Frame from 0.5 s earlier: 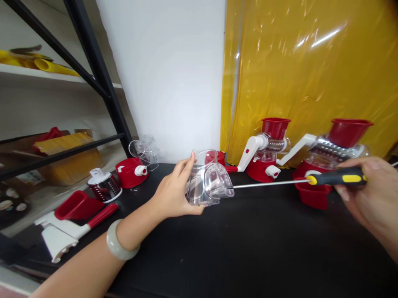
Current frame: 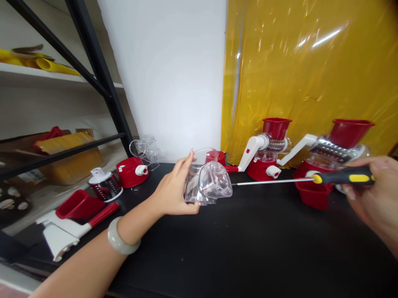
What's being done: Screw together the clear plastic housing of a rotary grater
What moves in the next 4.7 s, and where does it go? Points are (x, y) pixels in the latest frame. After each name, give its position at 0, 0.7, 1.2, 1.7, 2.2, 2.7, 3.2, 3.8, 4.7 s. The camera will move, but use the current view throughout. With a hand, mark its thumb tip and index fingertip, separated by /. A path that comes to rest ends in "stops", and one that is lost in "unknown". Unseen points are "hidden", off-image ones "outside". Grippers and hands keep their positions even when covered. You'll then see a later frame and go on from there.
clear plastic grater housing: (208, 180) (206, 190) (205, 190) (206, 194) stops
black and yellow screwdriver: hidden (303, 185) (296, 180) (301, 185) (294, 185) (293, 183) (292, 186) stops
left hand: (196, 202)/(193, 151) (192, 201)/(206, 166) (192, 201)/(206, 167) (194, 205)/(209, 170) (193, 205)/(209, 173) (196, 207)/(208, 175) (195, 204)/(212, 178) stops

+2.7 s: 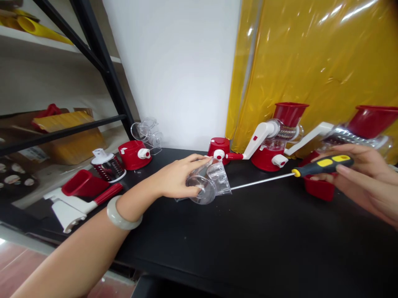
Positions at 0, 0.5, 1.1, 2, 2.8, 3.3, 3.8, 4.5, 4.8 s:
black and yellow screwdriver: (302, 171) (300, 174) (300, 174) (301, 176) (295, 172) (295, 172) (296, 173) (298, 180) (298, 176)
right hand: (334, 166)/(332, 152) (336, 163)/(329, 154) (335, 162)/(333, 157) (346, 162)/(334, 151) (328, 164)/(325, 158) (327, 166)/(321, 159) (329, 164)/(325, 155) (331, 157)/(316, 157) (332, 169)/(330, 151)

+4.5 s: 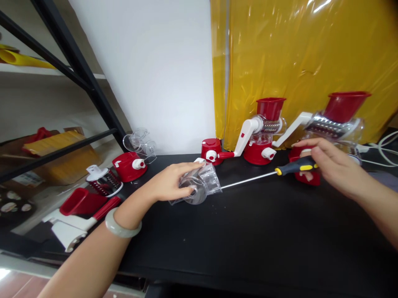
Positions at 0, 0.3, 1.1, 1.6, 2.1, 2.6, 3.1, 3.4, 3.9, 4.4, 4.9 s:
left hand: (193, 190)/(205, 167) (193, 189)/(204, 166) (193, 188)/(204, 164) (192, 188)/(203, 164) (190, 187)/(203, 164) (190, 177)/(199, 162) (201, 210)/(207, 165) (196, 195)/(200, 168) stops
right hand: (307, 146)/(296, 147) (308, 158)/(307, 140) (303, 152)/(296, 147) (303, 150)/(297, 147) (297, 153)/(293, 154) (292, 154)/(289, 159) (294, 157)/(293, 158) (295, 164)/(295, 152) (300, 157)/(295, 161) (305, 150)/(297, 152) (307, 150)/(294, 154)

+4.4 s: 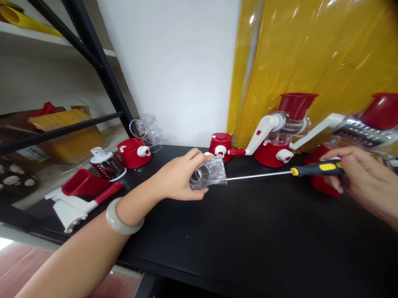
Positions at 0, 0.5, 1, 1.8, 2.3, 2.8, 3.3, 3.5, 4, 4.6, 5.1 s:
right hand: (340, 156)/(326, 157) (343, 156)/(321, 159) (341, 156)/(321, 158) (341, 160)/(334, 146) (339, 160)/(332, 147) (343, 163)/(348, 151) (342, 160)/(334, 148) (337, 162)/(336, 145) (340, 162)/(337, 146) (341, 165)/(341, 149) (335, 167)/(334, 148)

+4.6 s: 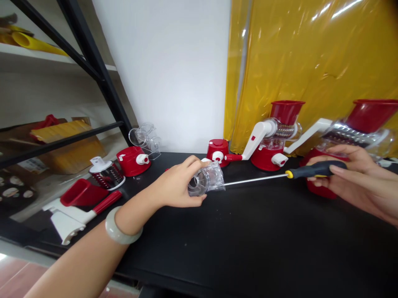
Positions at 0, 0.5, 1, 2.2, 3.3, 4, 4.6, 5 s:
clear plastic grater housing: (206, 178) (206, 178) (206, 178) (207, 179) (197, 182) (204, 187) stops
black and yellow screwdriver: (295, 173) (294, 172) (295, 173) (297, 173) (276, 170) (282, 166) (285, 166) (287, 167)
left hand: (202, 196)/(209, 167) (202, 196)/(210, 167) (203, 196)/(210, 168) (202, 196)/(209, 168) (188, 196)/(202, 169) (198, 190)/(210, 160) (199, 190)/(208, 153) (199, 190)/(208, 153)
right hand: (329, 168)/(329, 153) (324, 170)/(323, 152) (322, 175)/(319, 151) (330, 165)/(319, 157) (299, 153)/(289, 163) (313, 159)/(303, 152) (315, 159)/(311, 146) (326, 153)/(310, 151)

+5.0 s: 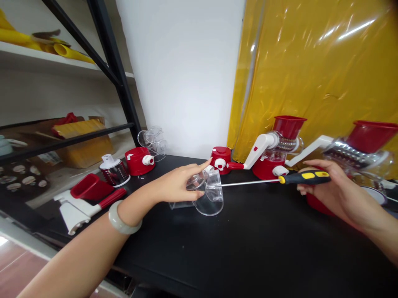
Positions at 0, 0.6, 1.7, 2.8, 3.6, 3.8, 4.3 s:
right hand: (324, 169)/(310, 165) (320, 173)/(314, 162) (317, 173)/(312, 163) (318, 168)/(302, 171) (315, 173)/(308, 163) (326, 166)/(305, 165) (324, 170)/(306, 162)

